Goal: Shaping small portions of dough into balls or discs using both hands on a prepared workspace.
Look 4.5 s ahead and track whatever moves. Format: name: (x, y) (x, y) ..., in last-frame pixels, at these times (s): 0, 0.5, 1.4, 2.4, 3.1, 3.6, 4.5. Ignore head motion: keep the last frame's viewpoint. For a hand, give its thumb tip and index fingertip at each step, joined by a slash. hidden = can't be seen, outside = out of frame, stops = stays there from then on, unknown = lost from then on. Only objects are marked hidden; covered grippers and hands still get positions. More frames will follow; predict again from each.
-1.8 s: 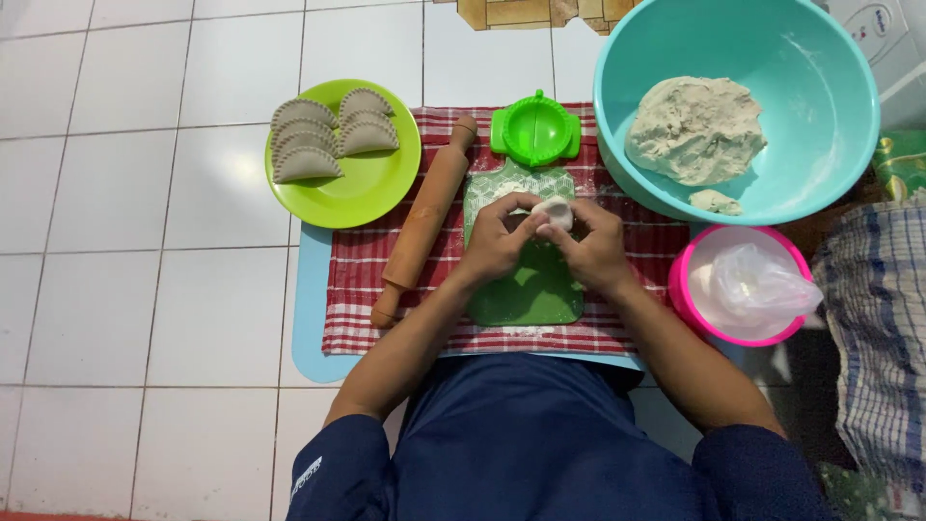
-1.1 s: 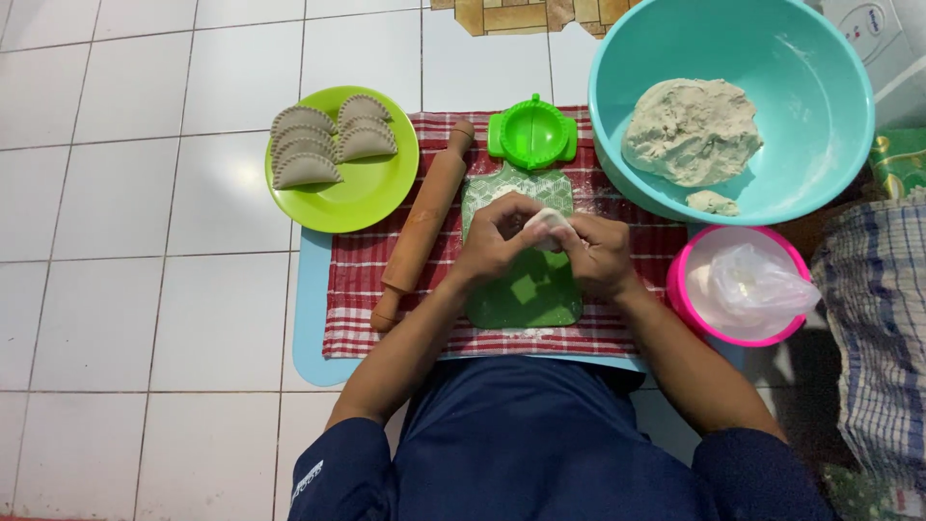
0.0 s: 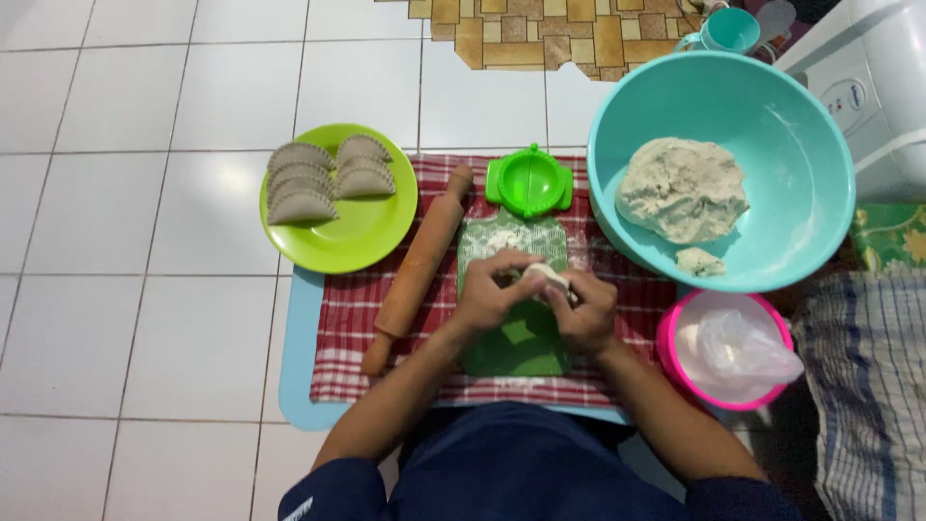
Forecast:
small white dough piece: (546, 276) (540, 344) (540, 299) (536, 257) (530, 263) (527, 263) (532, 251)
left hand: (545, 278)/(542, 261) (544, 347)/(537, 336) (538, 300)/(531, 296) (531, 252)/(528, 249) (530, 248)/(527, 248) (527, 246)/(526, 246) (541, 270)/(516, 274)
right hand: (544, 283)/(551, 289) (542, 353)/(540, 348) (542, 305)/(548, 302) (538, 255)/(537, 261) (535, 257)/(537, 257) (525, 267)/(532, 262) (539, 254)/(545, 284)

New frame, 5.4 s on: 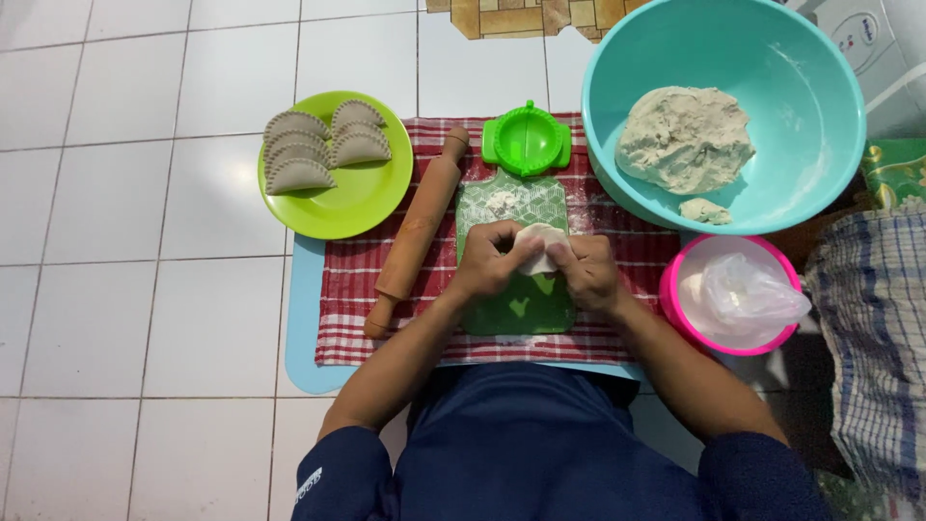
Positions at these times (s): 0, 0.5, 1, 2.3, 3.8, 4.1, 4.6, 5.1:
small white dough piece: (540, 246) (532, 241) (542, 227) (531, 252) (536, 243) (538, 235) (529, 235) (532, 242)
left hand: (541, 237)/(528, 255) (538, 237)/(527, 247) (542, 235)/(528, 247) (522, 231)/(527, 229) (523, 238)/(523, 226) (521, 234)/(518, 221) (532, 249)/(538, 232) (535, 253)/(530, 229)
right hand: (553, 243)/(564, 271) (536, 251)/(550, 256) (547, 236)/(556, 228) (540, 246)/(538, 237) (548, 237)/(552, 221) (547, 238)/(559, 224) (533, 257)/(545, 220) (542, 244)/(549, 232)

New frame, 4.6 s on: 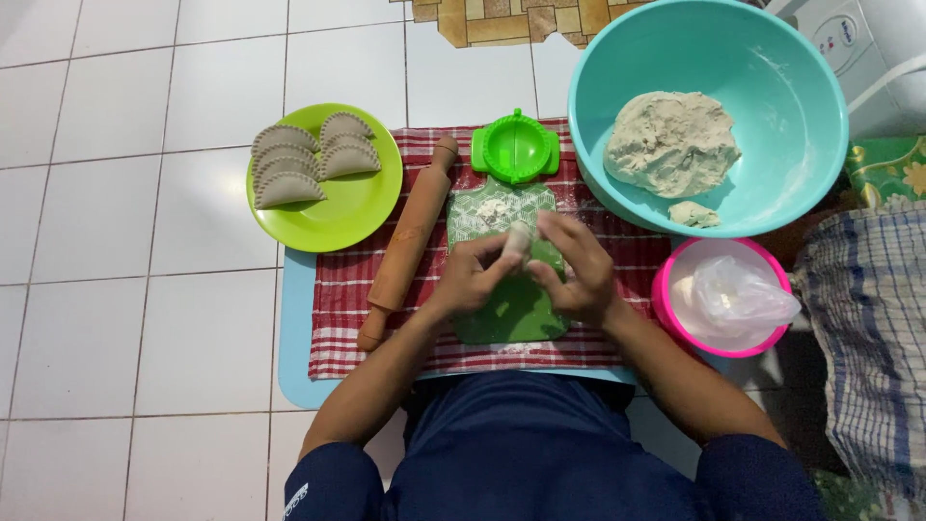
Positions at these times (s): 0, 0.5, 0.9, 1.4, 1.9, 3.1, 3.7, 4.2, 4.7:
small white dough piece: (518, 242) (521, 249) (525, 244) (524, 266) (512, 257) (500, 259) (512, 282) stops
left hand: (521, 256)/(526, 238) (525, 259)/(519, 236) (518, 251)/(514, 230) (506, 276)/(522, 229) (491, 250)/(528, 234) (524, 258)/(524, 237) (528, 295)/(537, 242) (537, 285)/(542, 242) (532, 287)/(536, 244)
right hand: (522, 264)/(533, 227) (531, 251)/(538, 239) (528, 251)/(534, 231) (527, 266)/(524, 245) (519, 270)/(526, 243) (505, 287)/(521, 240) (512, 279)/(509, 271) (517, 282)/(515, 255) (519, 285)/(511, 267)

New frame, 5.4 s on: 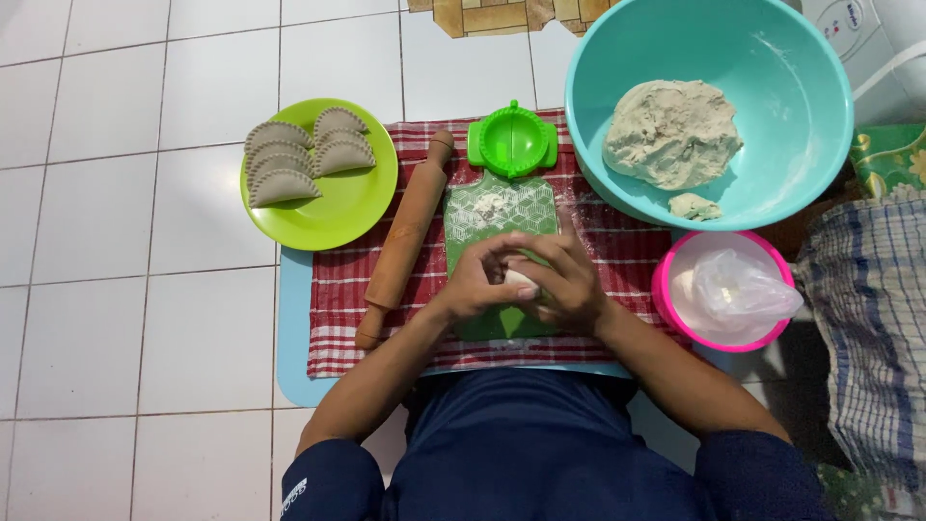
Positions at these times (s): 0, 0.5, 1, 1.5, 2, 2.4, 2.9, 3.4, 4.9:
small white dough piece: (519, 281) (518, 275) (528, 271) (523, 269) (521, 261) (520, 262) (519, 257) (522, 258) (523, 273)
left hand: (531, 291)/(535, 242) (527, 287)/(531, 242) (527, 277)/(530, 240) (520, 259)/(526, 249) (516, 248)/(522, 240) (518, 250)/(523, 234) (531, 264)/(525, 230) (513, 243)/(515, 232) (527, 265)/(522, 233)
right hand: (509, 288)/(509, 262) (505, 289)/(508, 263) (503, 279)/(512, 237) (505, 277)/(513, 236) (513, 267)/(520, 243) (513, 267)/(521, 243) (516, 262)/(522, 242) (516, 265)/(524, 240) (515, 267)/(511, 249)

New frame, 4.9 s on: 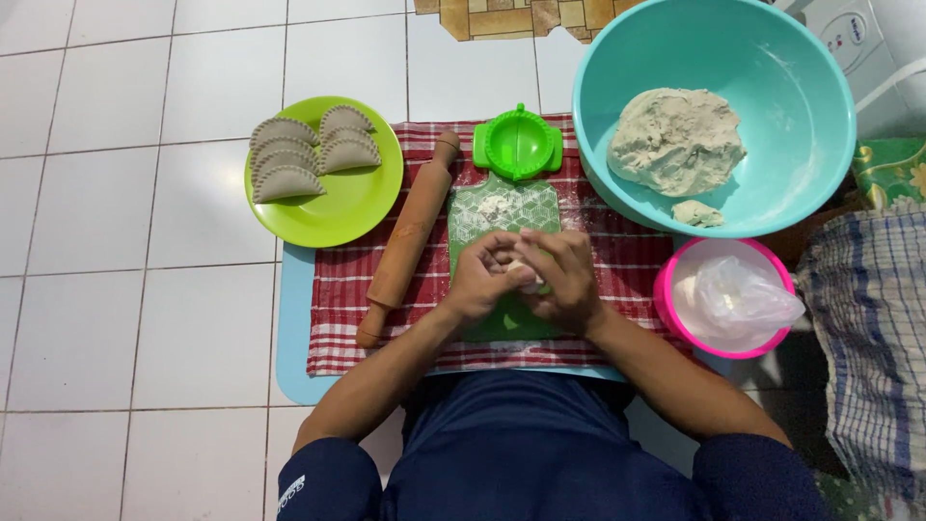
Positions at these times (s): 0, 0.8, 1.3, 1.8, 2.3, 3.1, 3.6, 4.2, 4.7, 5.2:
small white dough piece: (527, 275) (524, 273) (528, 273) (536, 279) (535, 273) (504, 262) (489, 267) (527, 268) (524, 282) (524, 277)
left hand: (530, 268)/(526, 236) (532, 276)/(526, 232) (537, 274)/(538, 258) (540, 282)/(539, 262) (530, 265)/(537, 249) (520, 264)/(532, 255) (526, 286)/(513, 275) (529, 280)/(536, 241) (539, 288)/(540, 253) (536, 286)/(534, 245)
right hand: (518, 269)/(515, 251) (515, 275)/(517, 256) (519, 274)/(516, 253) (529, 292)/(519, 261) (519, 286)/(521, 258) (502, 292)/(516, 260) (514, 297)/(524, 263) (521, 279)/(527, 259) (517, 287)/(512, 262) (514, 283)/(517, 258)

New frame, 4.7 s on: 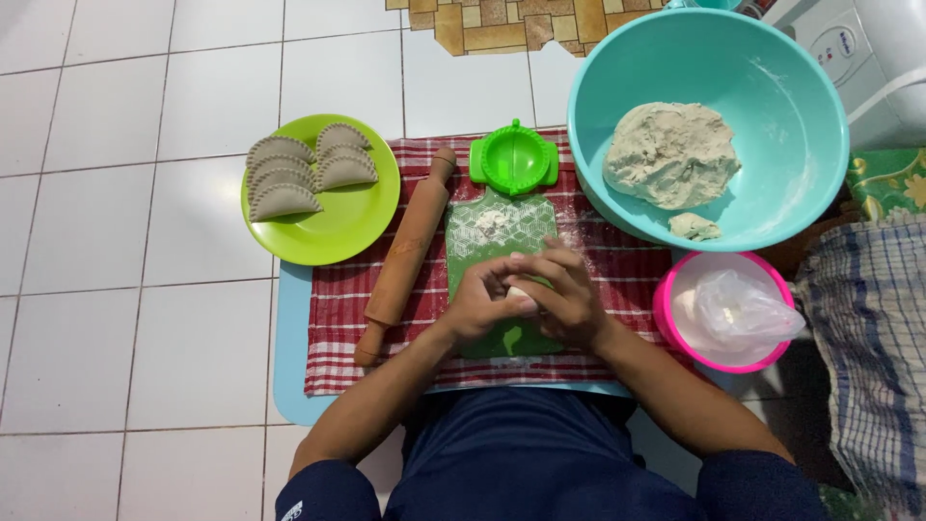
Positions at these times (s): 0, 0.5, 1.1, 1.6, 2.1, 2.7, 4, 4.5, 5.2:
small white dough piece: (521, 297) (521, 292) (519, 286) (515, 303) (519, 302) (517, 295) (517, 282) stops
left hand: (536, 302)/(536, 267) (533, 300)/(531, 259) (534, 298)/(532, 257) (532, 313)/(531, 275) (518, 294)/(521, 269) (518, 279)/(527, 272) (530, 294)/(527, 258) (529, 288)/(524, 260) (523, 288)/(523, 253)
right hand: (514, 302)/(509, 277) (511, 298)/(514, 273) (516, 296)/(511, 273) (509, 308)/(507, 283) (507, 297)/(503, 278) (503, 298)/(504, 267) (515, 289)/(515, 257) (515, 286)/(512, 267) (510, 287)/(508, 272)

